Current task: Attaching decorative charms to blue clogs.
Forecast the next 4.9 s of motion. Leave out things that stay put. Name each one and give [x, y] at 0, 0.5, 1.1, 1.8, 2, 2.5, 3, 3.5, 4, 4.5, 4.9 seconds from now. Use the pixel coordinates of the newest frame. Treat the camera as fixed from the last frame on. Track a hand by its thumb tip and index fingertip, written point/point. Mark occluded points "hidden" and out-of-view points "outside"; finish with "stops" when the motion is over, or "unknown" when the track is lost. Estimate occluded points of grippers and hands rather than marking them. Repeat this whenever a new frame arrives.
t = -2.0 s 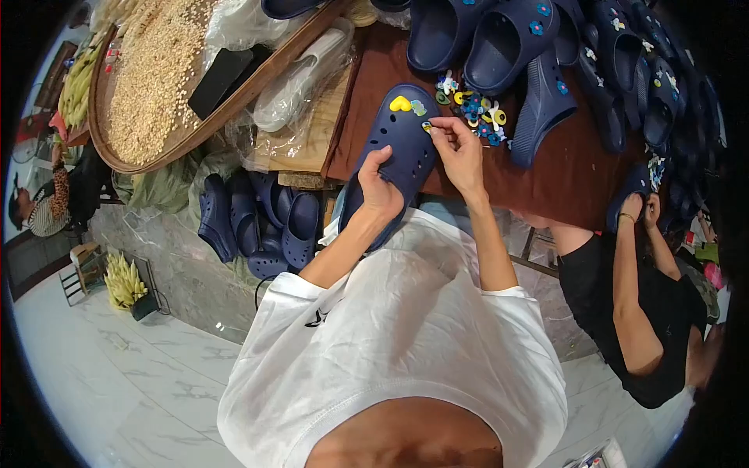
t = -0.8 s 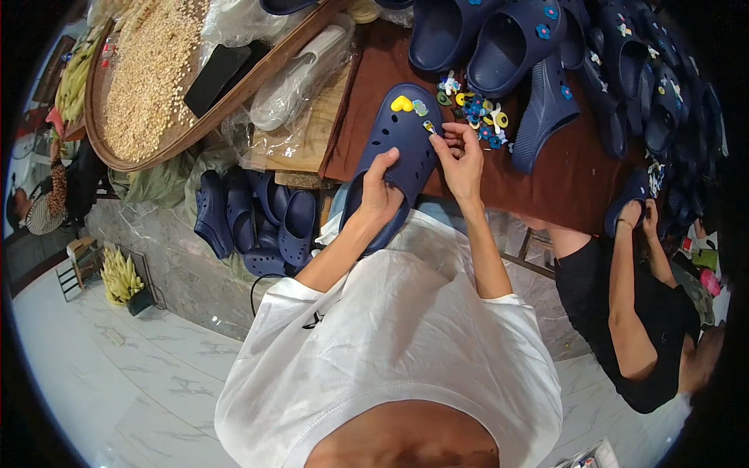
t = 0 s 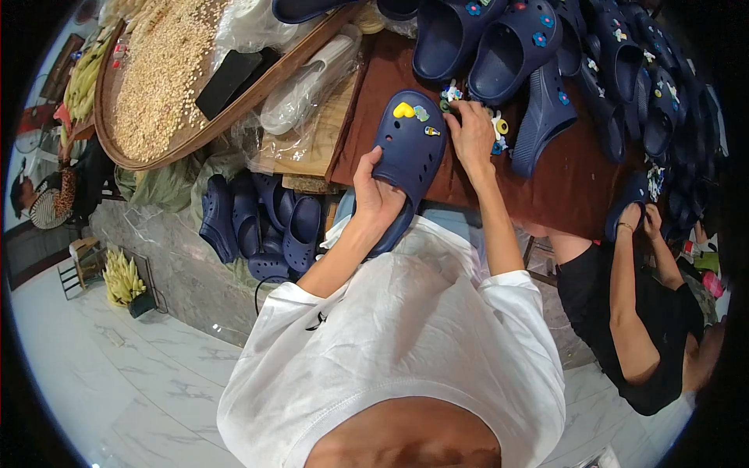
navy clog with yellow heart charm: [400, 164] [401, 163] [385, 164] [378, 172] [378, 171] [394, 171] stops
small yellow and black charm: [432, 131] [434, 133] hidden hidden hidden hidden [439, 149] hidden hidden hidden hidden
green charm: hidden [454, 110] [418, 131] [423, 136] [424, 137] [407, 132] [404, 132] [406, 133] [410, 134] [413, 134] [402, 131]
blue planet charm: hidden hidden hidden hidden hidden hidden hidden [430, 138] [407, 148] stops
left hand: [380, 147]/[398, 138] [380, 148]/[400, 137] [400, 153]/[412, 146] [410, 169]/[418, 162] [412, 175]/[419, 169] [384, 151]/[404, 140] [388, 149]/[407, 145] [379, 151]/[397, 146] [395, 156]/[406, 153] [398, 154]/[401, 152] [404, 155]/[405, 148]
right hand: [450, 114]/[455, 106] [458, 113]/[462, 110] [428, 128]/[429, 124] [432, 134]/[432, 137] [430, 135]/[433, 135] [421, 146]/[417, 134] [461, 128]/[465, 119] [436, 142]/[436, 131] [417, 150]/[418, 141] [410, 153]/[413, 144] [410, 150]/[414, 143]

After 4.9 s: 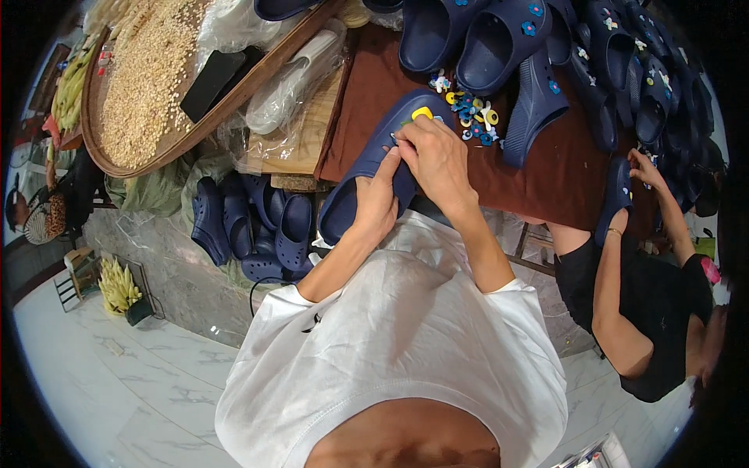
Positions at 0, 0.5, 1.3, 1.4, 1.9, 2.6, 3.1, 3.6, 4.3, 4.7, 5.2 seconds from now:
navy clog with yellow heart charm: [386, 161] [385, 156] [391, 154] [394, 154] [392, 154] [392, 156] [392, 156] [391, 156] [397, 154] [386, 141] [382, 142]
small yellow and black charm: hidden [417, 133] [424, 128] [430, 127] [430, 127] hidden hidden hidden [444, 140] [423, 125] [418, 116]
green charm: [392, 125] [379, 122] [387, 118] [393, 117] [394, 117] [406, 119] [411, 120] [411, 120] [410, 122] [386, 112] [382, 103]
blue planet charm: [394, 138] [371, 134] [379, 130] [385, 127] [386, 127] hidden hidden [399, 130] [401, 133] [376, 125] [373, 113]
pink and blue charm: hidden hidden hidden hidden hidden hidden hidden [391, 140] [392, 144] [368, 137] [365, 122]
left hand: [394, 150]/[395, 141] [367, 143]/[383, 138] [374, 138]/[391, 133] [376, 137]/[395, 130] [363, 146]/[381, 139] [369, 148]/[385, 142] [381, 138]/[389, 139] [382, 138]/[389, 139] [382, 138]/[388, 139] [368, 131]/[373, 132] [356, 123]/[369, 120]
right hand: [401, 143]/[404, 137] [446, 117]/[444, 100] [450, 124]/[449, 114] [454, 125]/[451, 114] [444, 134]/[446, 127] [394, 150]/[392, 140] [400, 148]/[396, 139] [400, 149]/[401, 140] [409, 174]/[405, 153] [449, 153]/[464, 129] [451, 96]/[485, 94]

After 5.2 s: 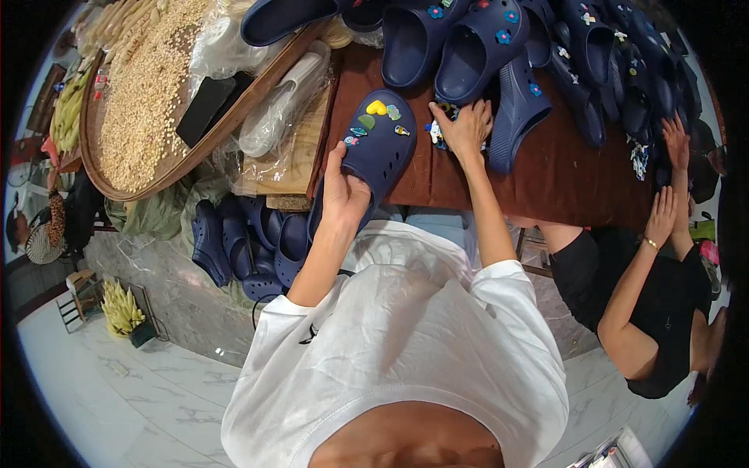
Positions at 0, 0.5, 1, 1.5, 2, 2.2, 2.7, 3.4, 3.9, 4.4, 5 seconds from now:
white astronaut charm: [435, 132] [435, 132] [435, 132] [435, 132] [429, 119] [433, 123] [394, 161] [396, 159] [392, 161] [394, 164] [391, 170]
left hand: [343, 142]/[355, 138] [338, 136]/[357, 133] [340, 141]/[359, 136] [368, 156]/[368, 147] [384, 164]/[382, 158] [383, 166]/[381, 160] [384, 164]/[390, 162] [403, 164]/[390, 157] [397, 163]/[383, 160] [372, 171]/[378, 161] [372, 169]/[382, 167]
right hand: [435, 108]/[468, 103] [433, 124]/[444, 116] [449, 101]/[460, 97] [447, 118]/[457, 105] [436, 129]/[438, 115] [439, 129]/[440, 114] [405, 165]/[404, 155] [402, 173]/[402, 165] [406, 182]/[405, 172] [393, 178]/[407, 154] [410, 164]/[412, 151]

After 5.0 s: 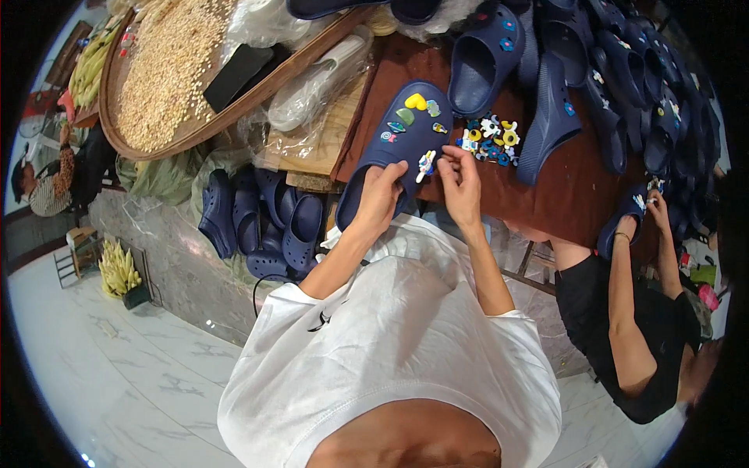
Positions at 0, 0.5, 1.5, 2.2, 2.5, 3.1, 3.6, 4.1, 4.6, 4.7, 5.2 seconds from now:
navy clog with yellow heart charm: [396, 150] [381, 164] [582, 73] [592, 41] [602, 54] [600, 62] stops
navy clog with blue flower charms: [485, 60] [485, 60] [485, 60] [485, 60] [485, 60] [484, 63] [421, 143] [415, 148] stops
white astronaut charm: [426, 166] [428, 155] [612, 69] hidden hidden hidden hidden hidden hidden hidden hidden
round pale blue charm: hidden hidden hidden hidden hidden hidden hidden [466, 108] [462, 108] [464, 106] [446, 111]
left hand: [404, 162]/[414, 161] [404, 153]/[407, 151] [421, 155]/[430, 135] [391, 164]/[396, 147] [409, 150]/[415, 133] [442, 125]/[442, 103] [391, 154]/[392, 124] [376, 163]/[377, 144] [422, 140]/[424, 132] [424, 127]/[429, 122] [422, 144]/[432, 126]
right hand: [440, 163]/[444, 150] [445, 150]/[449, 139] [571, 113]/[566, 108] [585, 69]/[575, 68] [594, 84]/[595, 87] [479, 92]/[504, 86] [416, 187]/[434, 170] [465, 155]/[464, 149] [460, 110]/[467, 103] [462, 108]/[468, 103] [448, 115]/[448, 110]

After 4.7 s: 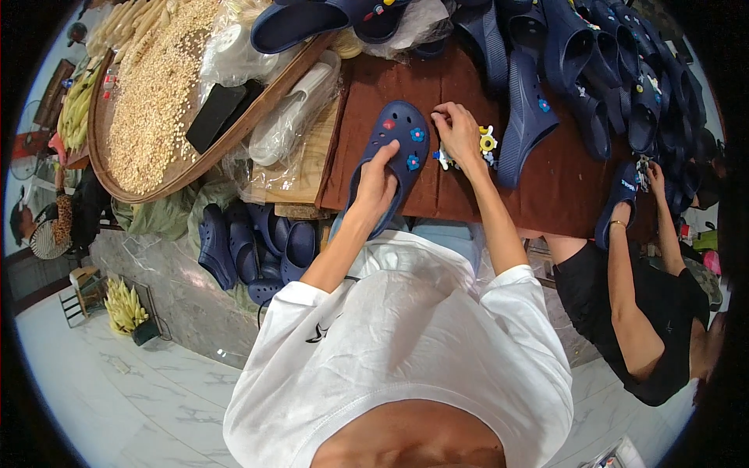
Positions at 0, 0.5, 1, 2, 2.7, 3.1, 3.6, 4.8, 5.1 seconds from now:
navy clog with blue flower charms: [389, 164] [387, 163] [377, 181] [370, 190] [394, 198] [394, 198] [393, 198] [375, 201] [372, 204]
round pale blue charm: [435, 116] [416, 125] [422, 146] [420, 175] [417, 166] [419, 166] [418, 166] hidden hidden
left hand: [396, 144]/[402, 138] [397, 162]/[404, 142] [406, 193]/[404, 181] [392, 217]/[399, 191] [392, 196]/[399, 181] [390, 192]/[396, 180] [380, 190]/[399, 175] [408, 220]/[406, 217] [409, 217]/[407, 212]
right hand: [434, 118]/[440, 111] [419, 128]/[418, 122] [424, 148]/[424, 131] [418, 176]/[425, 146] [453, 153]/[450, 142] [465, 128]/[468, 118] [459, 130]/[461, 123] [426, 166]/[427, 148] [420, 168]/[423, 153]

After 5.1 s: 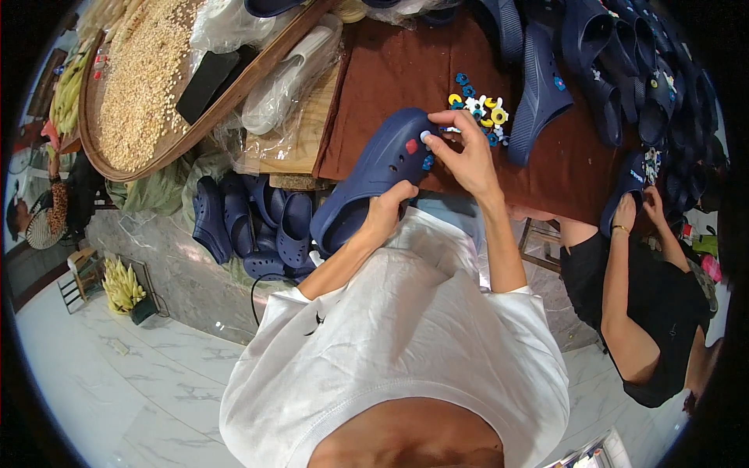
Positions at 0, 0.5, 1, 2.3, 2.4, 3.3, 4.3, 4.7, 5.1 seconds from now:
navy clog with blue flower charms: [374, 175] [376, 177] [382, 172] [386, 169] [387, 170] [392, 164] stops
round pale blue charm: hidden hidden hidden [428, 148] [429, 148] [421, 130] stops
pale blue heart charm: [425, 137] [427, 139] [427, 143] [421, 134] [421, 134] [409, 121] stops
left hand: [413, 190]/[411, 186] [415, 192]/[414, 184] [401, 199]/[410, 172] [386, 165]/[405, 150] [385, 164]/[405, 149] [384, 146]/[400, 141] [394, 157]/[398, 150] stops
right hand: [428, 139]/[431, 123] [430, 142]/[439, 130] [425, 145]/[427, 114] [424, 137]/[422, 113] [422, 136]/[420, 114] [474, 112]/[474, 104] [468, 111]/[468, 101] [476, 132]/[472, 124] [472, 120]/[474, 108]

